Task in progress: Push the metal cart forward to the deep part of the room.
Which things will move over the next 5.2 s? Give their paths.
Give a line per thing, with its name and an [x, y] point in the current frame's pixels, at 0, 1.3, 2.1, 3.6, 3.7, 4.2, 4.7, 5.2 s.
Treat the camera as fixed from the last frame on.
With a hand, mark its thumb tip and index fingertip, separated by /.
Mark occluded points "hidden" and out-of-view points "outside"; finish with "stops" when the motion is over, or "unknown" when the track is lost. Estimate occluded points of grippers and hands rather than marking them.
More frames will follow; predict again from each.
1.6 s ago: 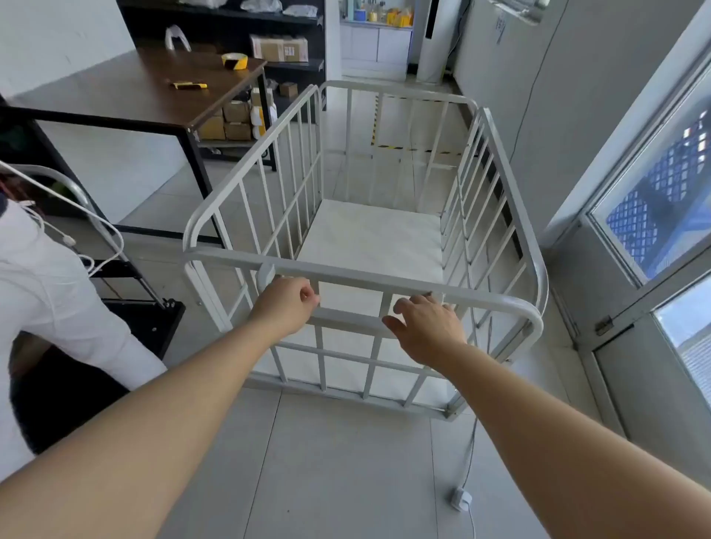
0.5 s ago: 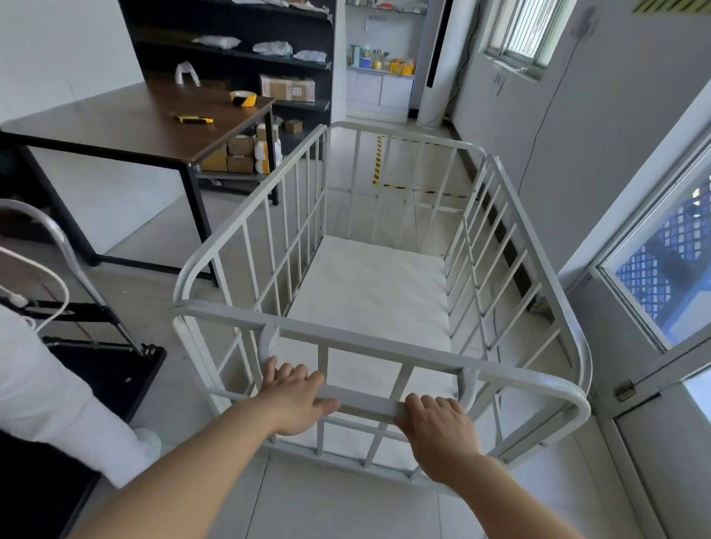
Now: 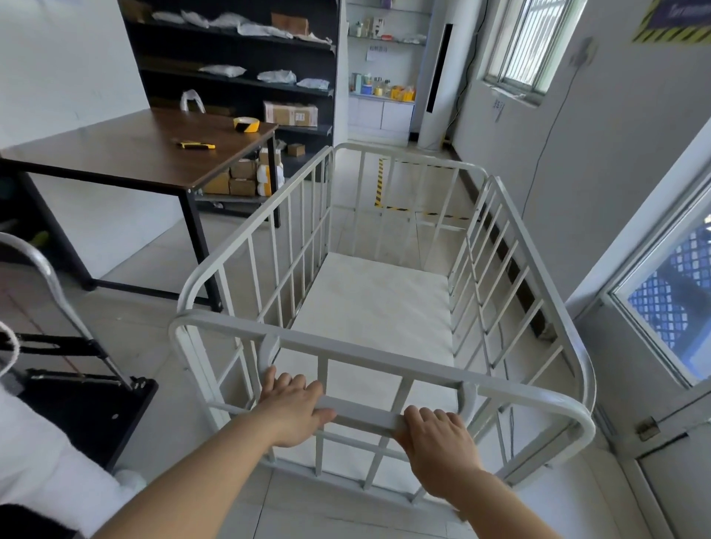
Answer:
white metal cage cart: [378, 317] [383, 219] [377, 185] [383, 145] [383, 143] [388, 133] [396, 128] [399, 122]
left hand: [331, 403]/[315, 393] [344, 283]/[330, 285] [351, 230]/[342, 233] [363, 176]/[356, 181] [364, 174]/[358, 179] [370, 163]/[364, 168] [377, 153]/[371, 157] [383, 146]/[377, 150]
right hand: [397, 415]/[412, 435] [387, 305]/[400, 310] [384, 244]/[396, 250] [384, 180]/[393, 190] [386, 173]/[393, 186] [389, 156]/[395, 171] [395, 154]/[402, 162] [400, 151]/[406, 156]

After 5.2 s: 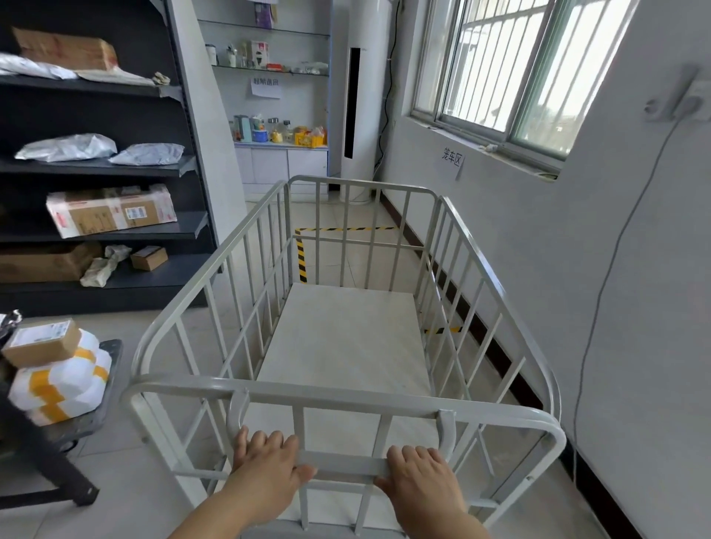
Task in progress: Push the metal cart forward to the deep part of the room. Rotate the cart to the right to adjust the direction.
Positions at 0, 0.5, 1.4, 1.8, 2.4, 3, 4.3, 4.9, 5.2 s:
white metal cage cart: [345, 339] [340, 289] [342, 233] [348, 218] [357, 198] [368, 189] [372, 174] [393, 172] [404, 177]
left hand: [309, 456]/[293, 453] [310, 372]/[297, 371] [328, 286]/[317, 288] [338, 263]/[328, 266] [351, 232]/[342, 237] [356, 217]/[347, 222] [360, 200]/[349, 204] [420, 187]/[415, 190] [423, 197]/[418, 200]
right hand: [375, 477]/[398, 481] [359, 390]/[378, 393] [362, 278]/[373, 299] [367, 253]/[375, 265] [374, 226]/[382, 236] [380, 218]/[386, 223] [379, 201]/[384, 206] [431, 186]/[428, 189] [447, 196]/[442, 198]

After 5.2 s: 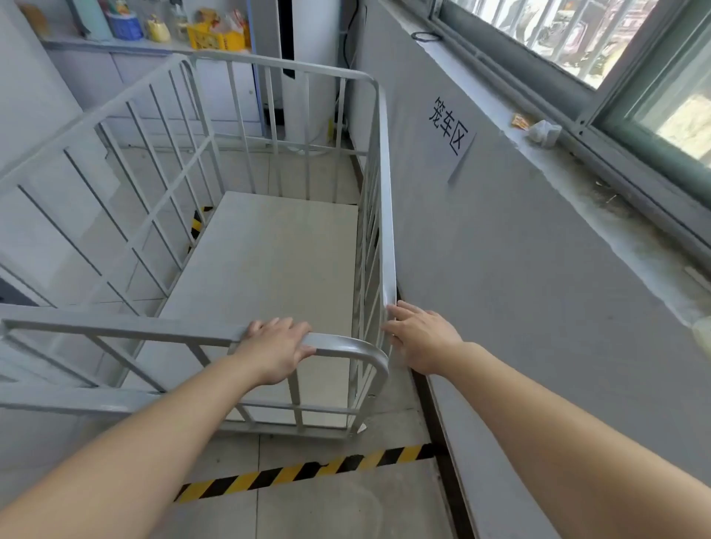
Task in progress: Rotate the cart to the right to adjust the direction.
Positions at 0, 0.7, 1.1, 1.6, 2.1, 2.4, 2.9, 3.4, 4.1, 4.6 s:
white metal cage cart: [269, 263] [281, 258] [286, 260] [270, 257] [264, 251] [259, 251] [258, 251] [259, 251] [268, 241] [272, 242]
left hand: [315, 342]/[308, 332] [295, 346]/[291, 342] [290, 335]/[269, 342] [281, 344]/[254, 341] [282, 343]/[255, 338] [280, 343]/[256, 339] [279, 343]/[256, 338] [281, 343]/[257, 337] [285, 337]/[261, 339] [286, 338]/[260, 339]
right hand: [391, 334]/[381, 326] [371, 327]/[355, 301] [350, 323]/[334, 298] [338, 319]/[327, 293] [338, 323]/[328, 295] [338, 324]/[332, 298] stops

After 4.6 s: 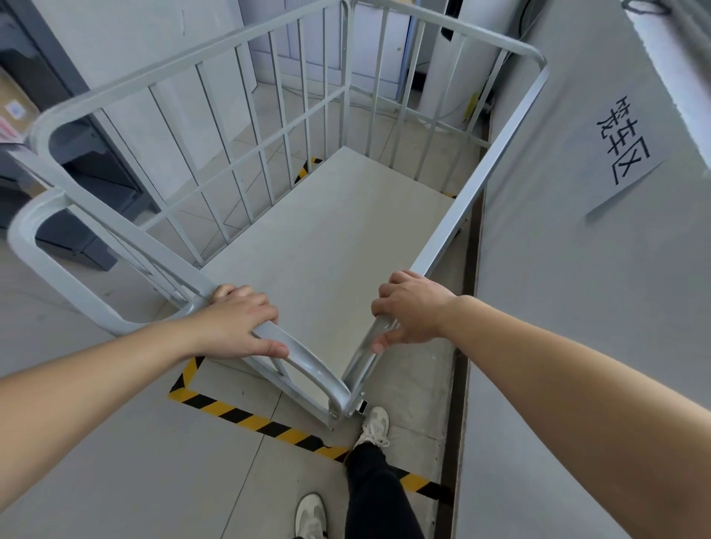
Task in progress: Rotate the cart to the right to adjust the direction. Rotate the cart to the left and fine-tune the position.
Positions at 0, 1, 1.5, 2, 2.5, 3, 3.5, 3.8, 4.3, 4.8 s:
white metal cage cart: [327, 231] [321, 232] [258, 206] [181, 196] [168, 164] [171, 130] [152, 118] [114, 105] [103, 110] [101, 89]
left hand: [291, 349]/[282, 326] [291, 344]/[280, 319] [198, 282]/[211, 258] [102, 255]/[131, 225] [63, 201]/[87, 175] [37, 169]/[65, 153] [31, 165]/[63, 155] [17, 151]/[40, 151] [30, 139]/[57, 147] [49, 134]/[77, 136]
right hand: [368, 348]/[375, 314] [346, 344]/[370, 327] [233, 288]/[264, 304] [135, 250]/[162, 255] [87, 195]/[112, 194] [54, 166]/[78, 173] [40, 156]/[66, 174] [26, 147]/[40, 171] [24, 143]/[52, 172] [40, 138]/[28, 159]

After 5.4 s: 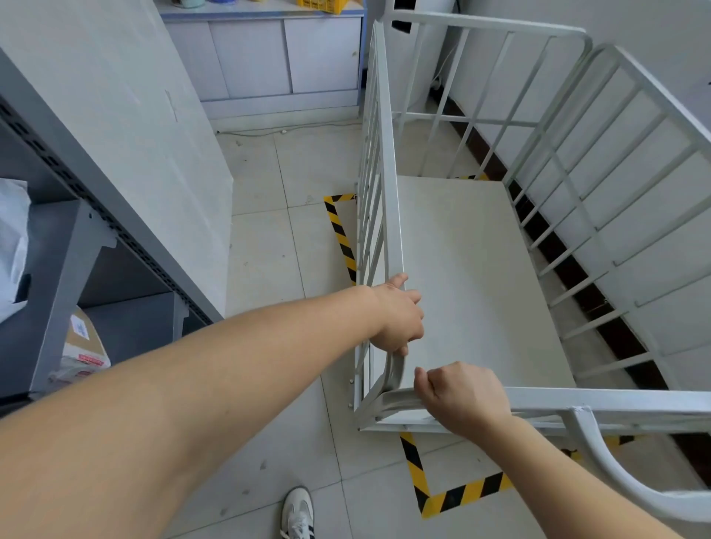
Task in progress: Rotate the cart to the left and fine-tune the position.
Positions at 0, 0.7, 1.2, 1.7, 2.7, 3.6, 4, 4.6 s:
white metal cage cart: [464, 256] [471, 257] [477, 267] [470, 278] [468, 282] [469, 283] [471, 287] [474, 287]
left hand: [408, 346]/[400, 336] [419, 363]/[401, 350] [443, 383]/[419, 371] [445, 383]/[424, 369] [447, 383]/[425, 370] [448, 385]/[425, 372] [448, 381]/[425, 369] [449, 378]/[426, 367]
right hand: [417, 363]/[448, 399] [434, 381]/[469, 414] [460, 400]/[492, 439] [458, 400]/[489, 438] [458, 401]/[491, 443] [458, 400]/[490, 442] [459, 398]/[491, 438] [457, 396]/[490, 432]

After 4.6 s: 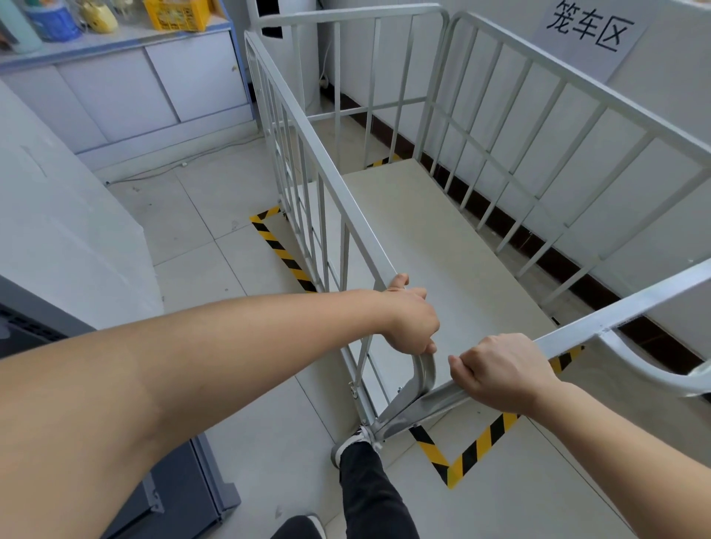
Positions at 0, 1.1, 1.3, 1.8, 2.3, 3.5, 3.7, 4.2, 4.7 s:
white metal cage cart: [427, 242] [429, 241] [430, 238] [429, 238] [426, 238] [429, 234] [431, 230] [448, 213] [458, 216]
left hand: [433, 337]/[409, 336] [433, 336]/[407, 337] [434, 339]/[409, 339] [427, 323]/[406, 325] [430, 322]/[408, 322] [430, 322]/[407, 322] [430, 324]/[407, 323] stops
right hand: [447, 350]/[487, 372] [447, 347]/[489, 368] [448, 349]/[488, 370] [440, 334]/[483, 358] stops

